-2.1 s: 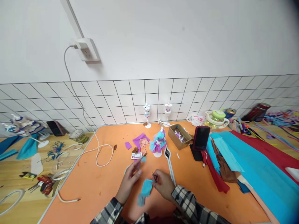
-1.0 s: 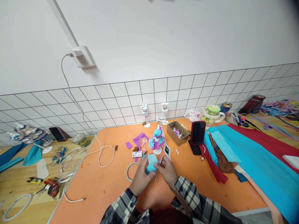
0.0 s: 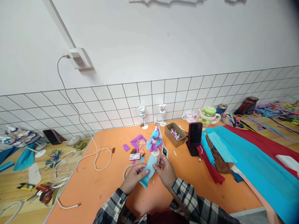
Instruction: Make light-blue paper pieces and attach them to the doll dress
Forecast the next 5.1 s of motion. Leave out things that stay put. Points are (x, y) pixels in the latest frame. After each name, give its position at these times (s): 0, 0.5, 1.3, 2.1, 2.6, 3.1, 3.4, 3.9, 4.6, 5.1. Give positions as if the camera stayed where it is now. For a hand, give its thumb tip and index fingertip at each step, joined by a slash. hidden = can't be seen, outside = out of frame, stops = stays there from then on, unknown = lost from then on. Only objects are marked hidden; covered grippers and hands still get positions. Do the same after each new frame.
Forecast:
light-blue paper strip: (149, 170) (142, 173) (144, 177) (145, 174) (146, 176) (144, 176) (146, 173) (144, 180) (146, 179) (142, 182)
small scissors: (160, 161) (158, 173) (158, 180) (153, 180) (151, 181) (150, 177) (151, 178) (152, 180) stops
left hand: (149, 172)/(150, 172) (146, 165)/(146, 163) (148, 173)/(149, 161) (149, 177)/(149, 172) (144, 172)/(146, 175) (146, 171)/(145, 174) (145, 173)/(148, 164) (144, 172)/(148, 168) (145, 172)/(146, 172) (144, 175)/(148, 170)
right hand: (154, 165)/(158, 164) (157, 179)/(153, 176) (156, 186)/(151, 192) (157, 192)/(146, 196) (157, 192)/(146, 196) (154, 190)/(144, 193) (153, 188)/(144, 192) (154, 189)/(145, 192) (154, 190)/(146, 194) (155, 190)/(146, 195)

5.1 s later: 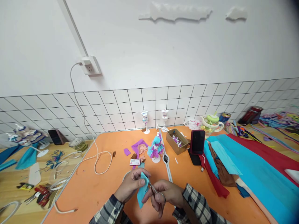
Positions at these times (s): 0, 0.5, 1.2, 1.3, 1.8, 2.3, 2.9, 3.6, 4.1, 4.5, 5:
light-blue paper strip: (143, 190) (144, 192) (144, 189) (145, 189) (147, 190) (146, 191) (146, 197) (147, 201) (147, 203) (148, 203) (146, 190)
small scissors: (153, 189) (154, 191) (154, 189) (154, 189) (155, 190) (157, 192) (156, 192) (158, 196) (158, 195) (157, 196) (162, 180)
left hand: (145, 182)/(149, 177) (147, 183)/(146, 186) (148, 182)/(147, 184) (148, 182)/(147, 185) (151, 186)/(149, 189) (150, 189)/(151, 187) (152, 187)/(151, 192) (153, 193)/(153, 197) (155, 197)/(153, 201) (155, 198)/(154, 200) (153, 179)/(153, 181)
right hand: (155, 199)/(146, 204) (156, 198)/(147, 208) (157, 200)/(146, 204) (158, 200)/(147, 204) (160, 202)/(150, 205) (159, 204)/(151, 207) (161, 203)/(152, 209) (163, 205)/(153, 214) (163, 204)/(156, 216) (162, 207)/(155, 218) (155, 186)/(157, 183)

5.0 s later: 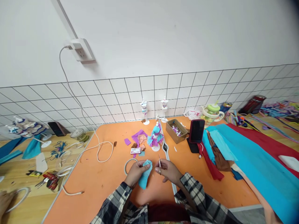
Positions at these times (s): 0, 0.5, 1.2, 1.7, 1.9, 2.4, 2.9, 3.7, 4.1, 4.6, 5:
light-blue paper strip: (145, 175) (150, 177) (150, 177) (150, 177) (150, 177) (150, 177) (150, 177) (150, 177) (150, 177) (150, 177) (152, 175)
small scissors: (160, 166) (161, 165) (149, 153) (146, 151) (145, 152) (146, 153) (168, 171) (143, 161) (146, 163) (157, 167) (160, 166)
left hand: (151, 165)/(152, 167) (147, 160)/(146, 156) (133, 153)/(137, 147) (138, 153)/(140, 152) (137, 153)/(140, 152) (138, 154)/(140, 155) (132, 152)/(137, 148) (136, 151)/(140, 151) (138, 154)/(140, 152) (135, 149)/(139, 148) (146, 164)/(149, 154)
right hand: (154, 171)/(156, 169) (159, 171)/(160, 168) (145, 155)/(146, 154) (144, 154)/(145, 153) (144, 153)/(146, 152) (145, 157)/(145, 153) (167, 173)/(167, 173) (142, 168)/(142, 157) (146, 168)/(146, 161) (160, 170)/(156, 166) (160, 169)/(159, 168)

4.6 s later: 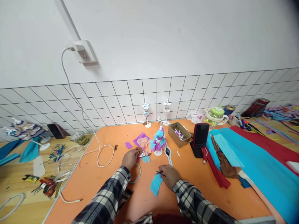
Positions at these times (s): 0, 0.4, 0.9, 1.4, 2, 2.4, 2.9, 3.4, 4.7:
light-blue paper strip: (156, 184) (156, 183) (159, 182) (160, 177) (166, 181) (163, 175) (161, 172) (162, 174) (153, 186)
small scissors: (160, 172) (163, 172) (171, 166) (167, 187) (170, 189) (167, 182) (167, 178) (166, 182) (163, 190)
left hand: (137, 153)/(141, 152) (149, 170)/(152, 159) (162, 178)/(159, 182) (160, 175)/(161, 164) (161, 179)/(161, 162) (157, 177)/(159, 160) (155, 171)/(156, 161) (158, 182)/(159, 180) (157, 184)/(155, 182)
right hand: (163, 176)/(160, 171) (164, 175)/(162, 174) (167, 169)/(167, 166) (163, 196)/(159, 191) (165, 200)/(160, 201) (164, 191)/(157, 193) (164, 186)/(156, 188) (165, 193)/(155, 194) (167, 208)/(156, 212)

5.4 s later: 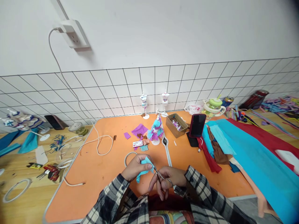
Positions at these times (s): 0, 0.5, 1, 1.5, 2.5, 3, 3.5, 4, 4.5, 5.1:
left hand: (153, 167)/(151, 168) (153, 166)/(151, 167) (153, 164)/(150, 166) (153, 166)/(151, 166) (153, 165)/(152, 167) (151, 162)/(152, 164) (153, 161)/(150, 166) (153, 166)/(152, 170) (151, 161)/(153, 162) (151, 163)/(151, 166)
right hand: (162, 186)/(152, 193) (160, 185)/(149, 188) (159, 184)/(149, 188) (158, 181)/(150, 187) (156, 183)/(150, 190) (154, 183)/(149, 188) (158, 184)/(144, 184) (159, 191)/(145, 190) (154, 186)/(144, 186) (155, 185)/(147, 185)

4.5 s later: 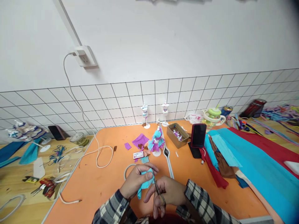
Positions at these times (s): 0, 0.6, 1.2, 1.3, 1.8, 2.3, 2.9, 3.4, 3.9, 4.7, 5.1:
light-blue paper strip: (146, 182) (145, 183) (146, 185) (146, 185) (151, 181) (152, 173) (145, 185) stops
small scissors: (156, 185) (156, 185) (157, 187) (156, 185) (164, 173) (158, 172) (146, 160) (144, 159) (147, 159) (171, 182) (173, 181)
purple paper sheet: (140, 140) (140, 140) (140, 140) (140, 140) (140, 140) (140, 140) (140, 140) (140, 140) (140, 140) (135, 143) (137, 144)
left hand: (153, 174)/(154, 176) (152, 177)/(152, 180) (155, 183)/(152, 184) (156, 185)/(152, 185) (155, 168)/(157, 173) (154, 176)/(155, 173) (136, 159)/(139, 155) (135, 159)/(139, 155) (137, 159)/(140, 157) (143, 146)/(142, 149) (137, 146)/(136, 150)
right hand: (155, 204)/(145, 204) (157, 202)/(148, 203) (157, 202)/(151, 209) (157, 201)/(151, 209) (157, 175)/(162, 174) (157, 170)/(157, 171) (149, 160)/(146, 160) (149, 159)/(146, 159) (148, 162)/(146, 158) (172, 181)/(167, 178) (172, 181)/(168, 177)

